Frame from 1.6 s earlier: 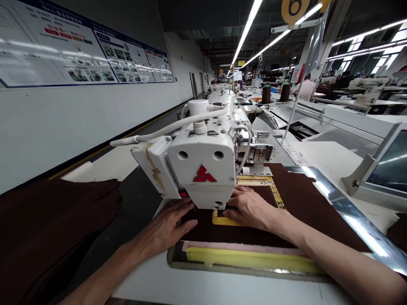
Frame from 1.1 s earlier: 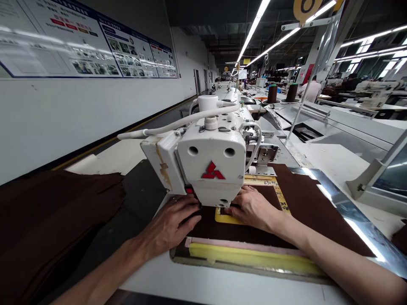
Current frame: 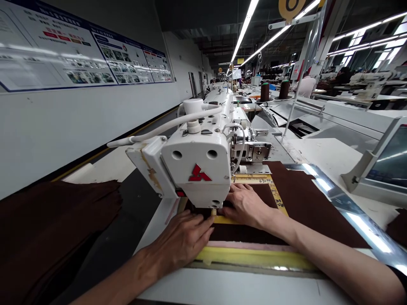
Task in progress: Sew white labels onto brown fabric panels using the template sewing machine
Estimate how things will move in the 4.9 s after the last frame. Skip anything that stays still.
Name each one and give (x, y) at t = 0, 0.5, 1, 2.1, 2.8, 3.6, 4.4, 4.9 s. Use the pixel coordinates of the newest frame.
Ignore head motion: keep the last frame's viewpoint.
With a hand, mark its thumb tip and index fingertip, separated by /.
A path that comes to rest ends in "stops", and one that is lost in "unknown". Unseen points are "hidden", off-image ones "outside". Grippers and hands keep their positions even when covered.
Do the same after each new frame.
brown fabric panel with white label in yellow sewing template: (248, 203) (246, 203) (247, 203) (245, 201) (246, 206) (249, 224) (251, 239) (249, 236)
left hand: (209, 229)/(217, 219) (193, 228)/(202, 224) (191, 227)/(200, 224) (192, 228)/(200, 223) (195, 230)/(203, 226) (215, 260)/(223, 242) (214, 273)/(220, 265) (214, 252)/(220, 243)
right hand: (222, 209)/(221, 204) (223, 210)/(221, 206) (223, 210)/(221, 206) (224, 208)/(218, 204) (225, 212)/(222, 209) (219, 233)/(224, 216) (221, 243)/(218, 223) (223, 230)/(221, 219)

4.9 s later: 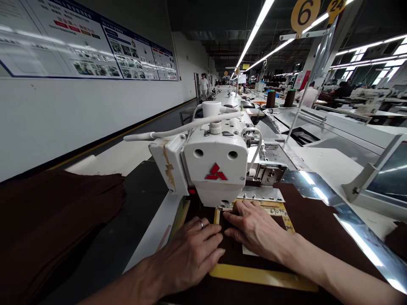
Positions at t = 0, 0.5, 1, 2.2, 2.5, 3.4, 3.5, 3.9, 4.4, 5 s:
left hand: (221, 250)/(226, 242) (223, 243)/(227, 230) (227, 240)/(229, 226) (245, 240)/(245, 229) (279, 243)/(284, 223) (290, 255)/(286, 227) (294, 259)/(286, 227) (289, 243)/(286, 228) (293, 251)/(294, 236) (297, 254)/(295, 236)
right hand: (229, 229)/(227, 219) (228, 228)/(227, 219) (230, 226)/(228, 219) (297, 215)/(286, 214) (293, 222)/(285, 220) (291, 224)/(286, 220) (294, 228)/(289, 222) (303, 263)/(325, 281) (305, 261)/(318, 279) (326, 283)/(314, 283)

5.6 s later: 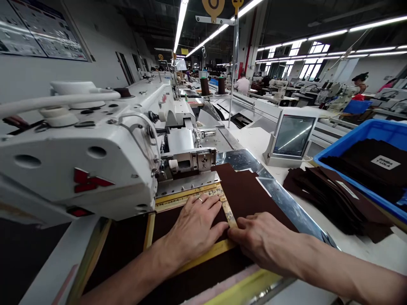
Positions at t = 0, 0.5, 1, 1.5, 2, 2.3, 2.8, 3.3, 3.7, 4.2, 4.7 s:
brown fabric panel with white label in yellow sewing template: (189, 227) (189, 235) (191, 234) (192, 233) (193, 235) (192, 235) (186, 237) (175, 239) (164, 243) (149, 249) (134, 256)
left hand: (225, 224)/(224, 208) (214, 253)/(214, 221) (192, 272)/(187, 223) (192, 302)/(192, 223) unknown
right hand: (243, 242)/(241, 246) (249, 242)/(242, 250) (209, 240)/(200, 220) (209, 242)/(200, 218) (212, 239)/(200, 220) (211, 240)/(199, 221) (203, 244)/(194, 223) (190, 249)/(183, 225) (178, 252)/(176, 229) (162, 262)/(167, 231) (147, 269)/(155, 236)

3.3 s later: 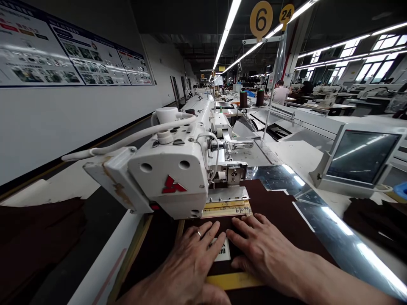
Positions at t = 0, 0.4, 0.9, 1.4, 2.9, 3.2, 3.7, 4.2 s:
brown fabric panel with white label in yellow sewing template: (218, 246) (208, 247) (195, 249) (183, 250) (164, 252) (162, 253) (157, 256) (162, 252)
left hand: outside/(227, 236) outside/(219, 233) outside/(213, 231) outside/(205, 231) (191, 261)/(203, 230) (195, 267)/(205, 230) (178, 275)/(192, 259) (191, 264)/(204, 236)
right hand: (233, 262)/(224, 233) (221, 261)/(217, 235) (207, 266)/(209, 235) (195, 268)/(199, 237) (204, 275)/(199, 268) (214, 270)/(210, 270) (198, 294)/(199, 292) (206, 294)/(197, 284)

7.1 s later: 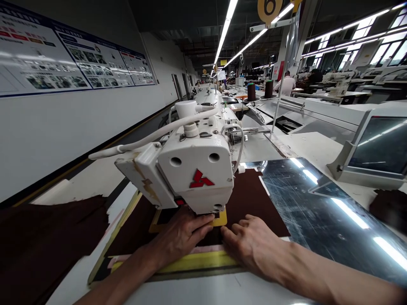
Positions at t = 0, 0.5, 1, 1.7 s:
brown fabric panel with white label in yellow sewing template: (189, 212) (189, 209) (189, 213) (230, 207)
left hand: (208, 227)/(216, 218) (193, 228)/(202, 217) (171, 238)/(179, 222) (133, 273)/(144, 244)
right hand: (228, 241)/(229, 242) (223, 255)/(232, 257) (226, 276)/(237, 274) (297, 235)/(289, 221)

